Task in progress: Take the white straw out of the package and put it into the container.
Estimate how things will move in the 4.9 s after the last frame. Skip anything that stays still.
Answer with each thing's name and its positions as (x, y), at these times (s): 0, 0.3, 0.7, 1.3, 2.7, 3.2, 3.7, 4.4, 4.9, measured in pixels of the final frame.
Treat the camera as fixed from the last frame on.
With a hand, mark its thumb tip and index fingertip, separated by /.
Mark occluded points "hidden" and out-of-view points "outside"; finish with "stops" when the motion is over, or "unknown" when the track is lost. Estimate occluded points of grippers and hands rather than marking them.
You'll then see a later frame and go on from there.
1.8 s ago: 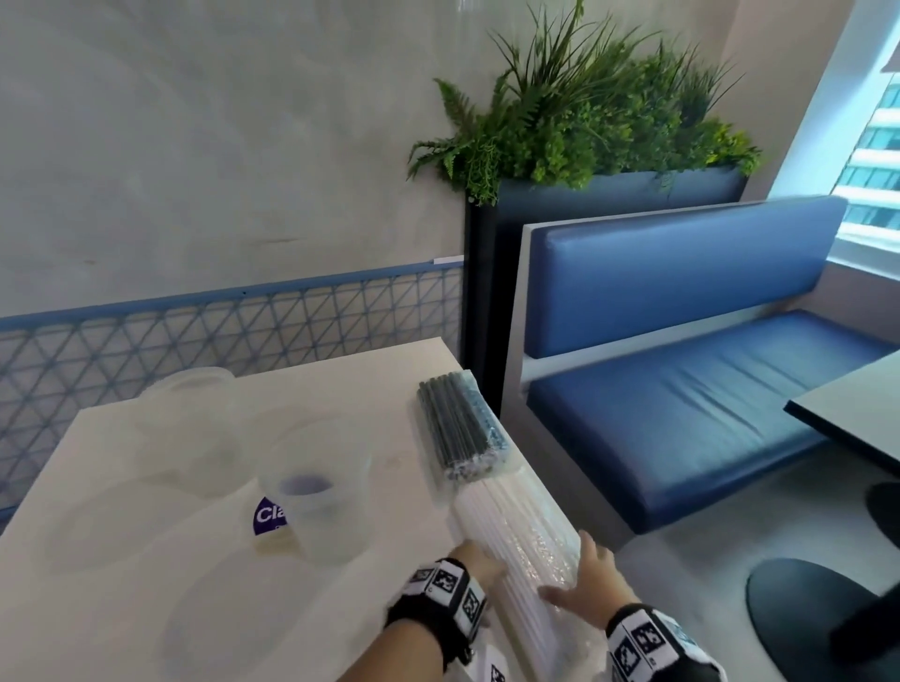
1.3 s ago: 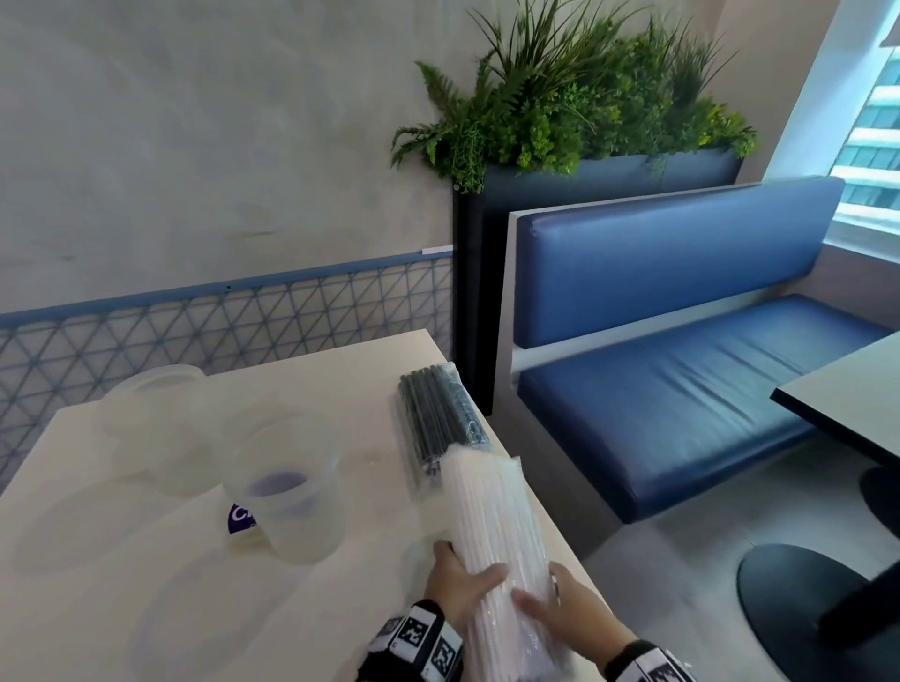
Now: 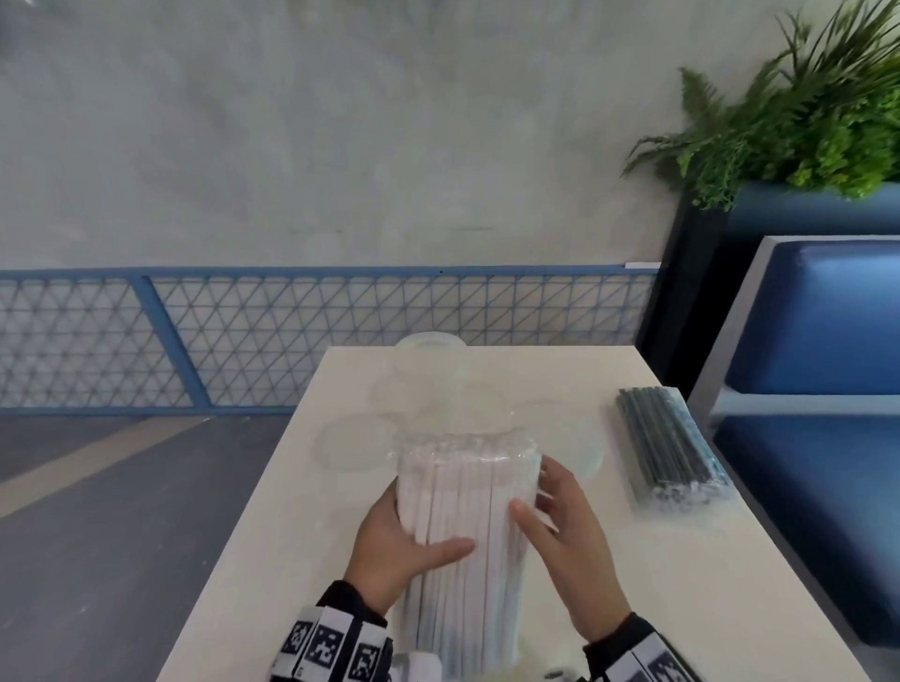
clear plastic package of white straws: (464, 541) (431, 505) (439, 487) (436, 490) (433, 492) (432, 493) (434, 494) (443, 493) (450, 494)
left hand: (473, 554)/(444, 490) (450, 520)/(418, 470) (453, 500)/(425, 457) (449, 495)/(414, 451) (445, 494)/(411, 449) (446, 496)/(413, 452) (448, 497)/(412, 448) (456, 503)/(426, 452) (460, 506)/(434, 453)
right hand: (509, 499)/(525, 455) (476, 470)/(502, 437) (483, 438)/(500, 422) (485, 425)/(481, 431) (473, 420)/(479, 411) (478, 421)/(470, 427) (453, 451)/(445, 412) (454, 433)/(450, 431) (440, 468)/(420, 423)

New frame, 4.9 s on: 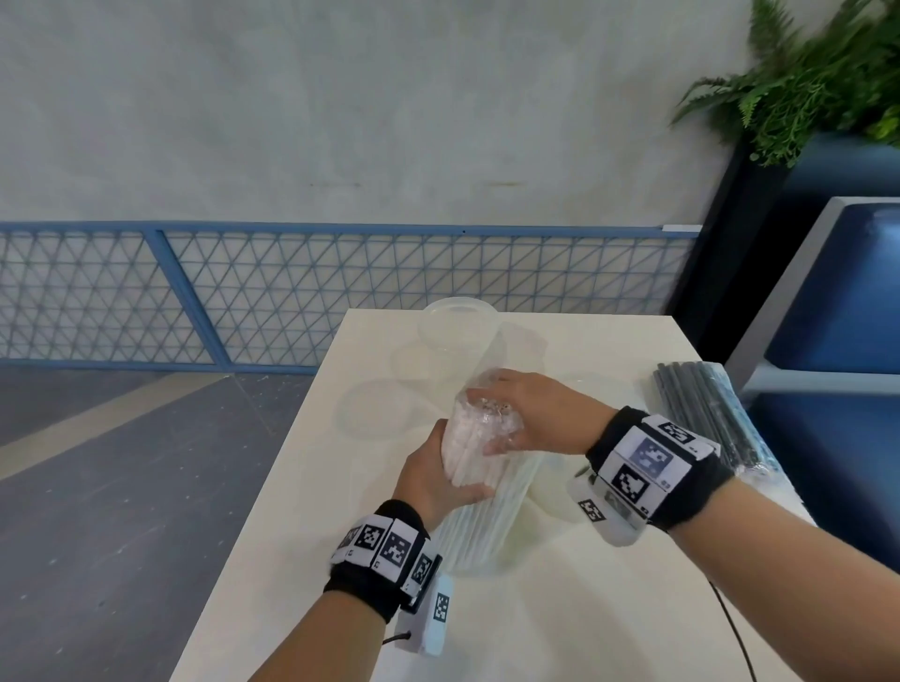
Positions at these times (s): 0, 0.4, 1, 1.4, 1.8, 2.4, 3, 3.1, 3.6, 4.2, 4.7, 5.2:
clear plastic package of white straws: (487, 475) (480, 479) (489, 480) (470, 491) (479, 470) (477, 482) (468, 476) (460, 473) (467, 474) (464, 459) (452, 455) (456, 457)
bunch of white wrapped straws: hidden hidden (491, 385) (483, 407) (515, 358) (522, 335) (632, 326) (658, 322) (616, 358) (589, 397) stops
left hand: (496, 487)/(467, 429) (497, 496)/(478, 438) (492, 471)/(477, 440) (499, 477)/(474, 430) (497, 469)/(482, 433) (490, 461)/(482, 442) (459, 444)/(455, 437) (450, 441)/(446, 432) (458, 450)/(452, 435) (461, 453)/(446, 426) (472, 454)/(432, 403) (474, 459)/(436, 409)
right hand: (479, 450)/(455, 399) (457, 456)/(454, 413) (487, 378)/(486, 347) (461, 389)/(482, 372) (493, 326)/(514, 326) (465, 372)/(481, 374) (583, 314)/(585, 321) (609, 311)/(610, 317) (577, 359)/(592, 360) (473, 380)/(511, 349) (491, 392)/(480, 357) (469, 432)/(474, 378)

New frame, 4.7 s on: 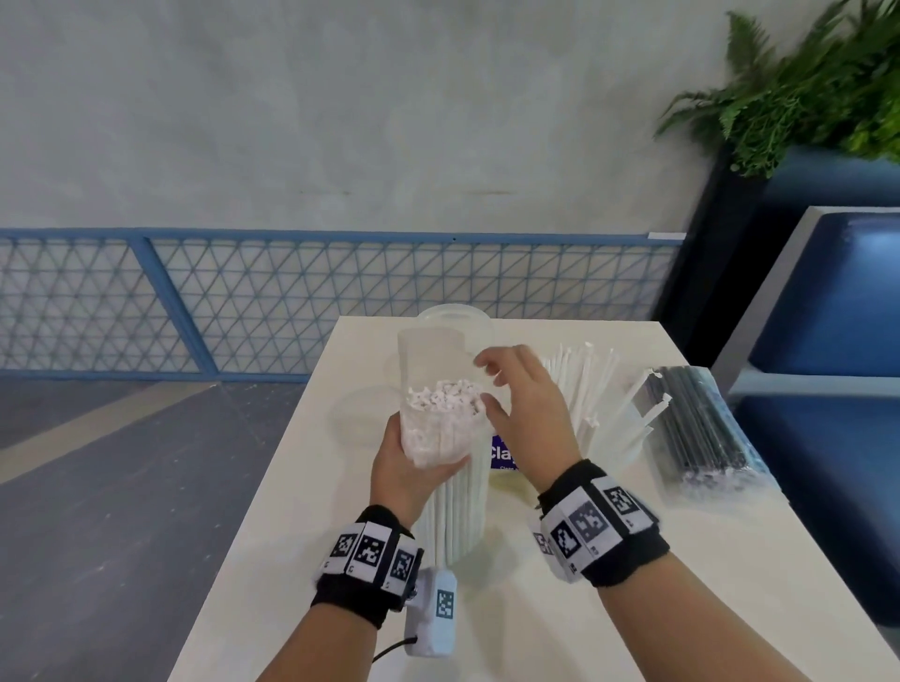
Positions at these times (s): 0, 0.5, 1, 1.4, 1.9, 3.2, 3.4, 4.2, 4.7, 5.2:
bunch of white wrapped straws: hidden hidden hidden (484, 420) (494, 393) (514, 376) (539, 342) (599, 323) (580, 337) (649, 306)
left hand: (469, 459)/(427, 409) (470, 465)/(432, 415) (477, 474)/(433, 421) (472, 473)/(436, 423) (483, 468)/(446, 424) (479, 469)/(438, 427) (476, 470)/(437, 429) (464, 468)/(431, 429) (458, 465)/(426, 425) (459, 449)/(434, 414)
right hand: (487, 397)/(476, 363) (465, 437)/(469, 384) (452, 458)/(464, 413) (457, 399)/(477, 396) (459, 407)/(485, 360) (480, 394)/(493, 387) (502, 352)/(513, 344) (562, 320)/(568, 321) (535, 340)/(542, 337) (601, 305)/(620, 309)

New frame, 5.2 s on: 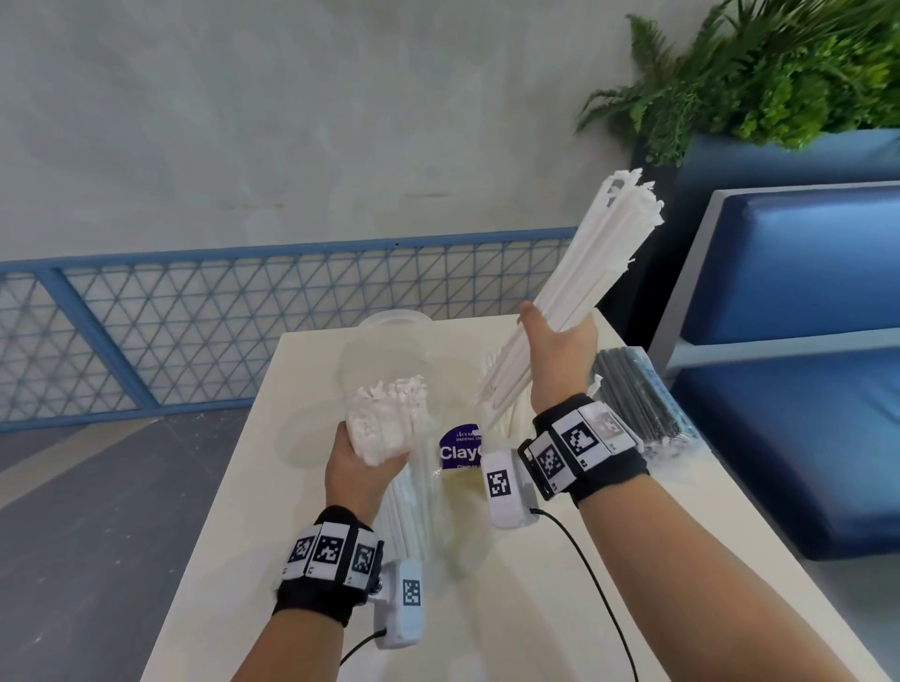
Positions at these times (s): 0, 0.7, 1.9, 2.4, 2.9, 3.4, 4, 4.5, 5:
clear plastic package of white straws: (399, 467) (428, 473) (431, 471) (426, 477) (421, 482) (417, 483) (416, 480) (422, 476) (424, 479)
bunch of white wrapped straws: (570, 295) (535, 390) (527, 378) hidden hidden hidden hidden hidden hidden
bunch of white wrapped straws: hidden hidden hidden hidden hidden (465, 404) (479, 379) (483, 385) (513, 360)
left hand: (408, 454)/(380, 423) (442, 468)/(411, 427) (447, 472)/(410, 418) (447, 481)/(415, 428) (441, 480)/(413, 433) (436, 477)/(410, 434) (437, 475)/(408, 435) (438, 472)/(410, 429) (448, 475)/(416, 429)
right hand: (526, 299)/(544, 301) (534, 344)/(537, 327) (509, 365)/(519, 338) (436, 447)/(432, 387) (421, 460)/(422, 419) (442, 373)/(465, 404) (460, 333)/(475, 337) (464, 352)/(478, 357) (511, 321)/(516, 323)

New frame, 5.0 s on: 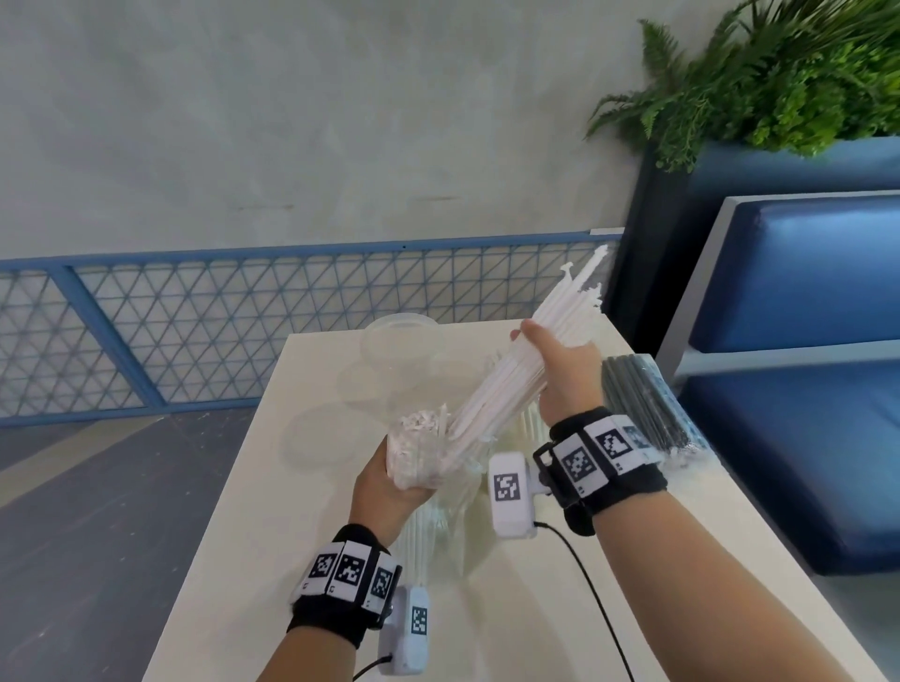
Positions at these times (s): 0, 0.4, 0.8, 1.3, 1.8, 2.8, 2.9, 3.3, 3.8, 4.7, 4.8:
bunch of white wrapped straws: (520, 367) (515, 360) (593, 302) (619, 261) (534, 363) (523, 379) (522, 381) (512, 370) (510, 370) hidden hidden
left hand: (453, 483)/(421, 435) (441, 480)/(414, 436) (436, 476)/(412, 438) (437, 478)/(409, 433) (448, 480)/(416, 432) stops
right hand: (519, 328)/(524, 330) (479, 362)/(493, 360) (570, 280)/(593, 281) (583, 256)/(619, 246) (526, 336)/(539, 304) (508, 405)/(585, 360) (509, 407)/(609, 365) (482, 404)/(538, 347) (493, 387)/(524, 364) (519, 364)/(524, 356) (520, 353)/(529, 326)

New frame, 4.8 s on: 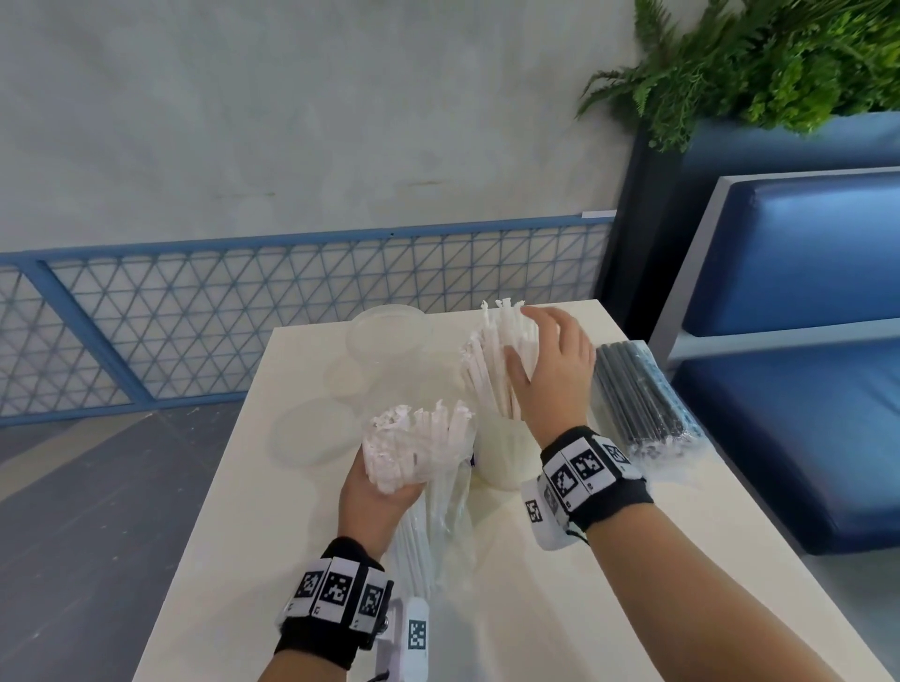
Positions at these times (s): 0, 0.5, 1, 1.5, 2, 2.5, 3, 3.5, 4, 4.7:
clear plastic package of white straws: (419, 481) (413, 487) (411, 495) (415, 494) (411, 496) (407, 495) (406, 495) (417, 498) (417, 504) (403, 485)
bunch of white wrapped straws: hidden hidden hidden (459, 439) (501, 392) (566, 329) (526, 349) (511, 349) (467, 362) (574, 286)
left hand: (436, 479)/(403, 432) (433, 488)/(406, 445) (438, 501)/(414, 451) (427, 491)/(412, 467) (432, 487)/(412, 460) (425, 482)/(405, 464) (428, 485)/(411, 460) (438, 493)/(418, 462) (441, 494)/(418, 450) (412, 477)/(393, 441)
right hand: (511, 346)/(520, 318) (417, 477)/(420, 411) (392, 490)/(409, 455) (436, 411)/(432, 425) (510, 330)/(513, 333) (548, 298)/(542, 317) (503, 331)/(498, 337) (477, 328)/(482, 328) (426, 367)/(433, 361) (543, 277)/(543, 281)

